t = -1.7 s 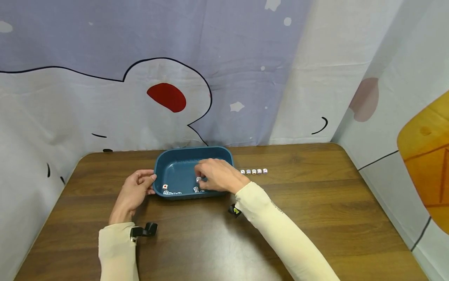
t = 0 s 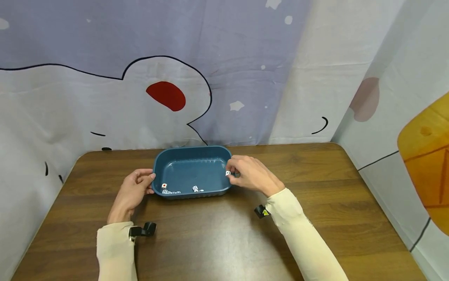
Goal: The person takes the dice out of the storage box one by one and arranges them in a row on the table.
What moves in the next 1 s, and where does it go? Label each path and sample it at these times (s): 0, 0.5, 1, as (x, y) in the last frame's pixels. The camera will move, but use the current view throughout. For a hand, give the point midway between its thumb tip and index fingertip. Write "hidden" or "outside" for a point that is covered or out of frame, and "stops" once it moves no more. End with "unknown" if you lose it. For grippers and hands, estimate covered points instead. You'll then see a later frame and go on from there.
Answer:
small white die: hidden (237, 172) (246, 171)

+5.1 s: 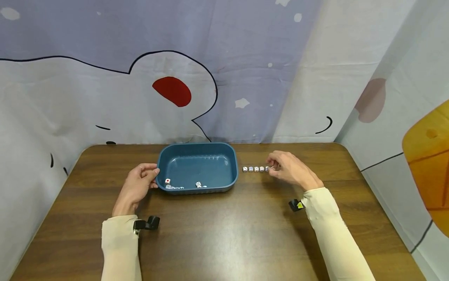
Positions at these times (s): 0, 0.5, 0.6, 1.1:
right hand: (265, 167) (252, 165) (248, 165) (233, 166)

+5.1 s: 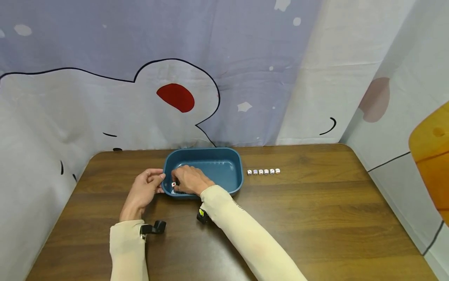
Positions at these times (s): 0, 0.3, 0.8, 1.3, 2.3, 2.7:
small white die: (173, 184) (174, 184) (181, 181) (189, 181) (204, 182) (211, 180)
right hand: (174, 186) (175, 186) (182, 183) (190, 182) (203, 183) (209, 180)

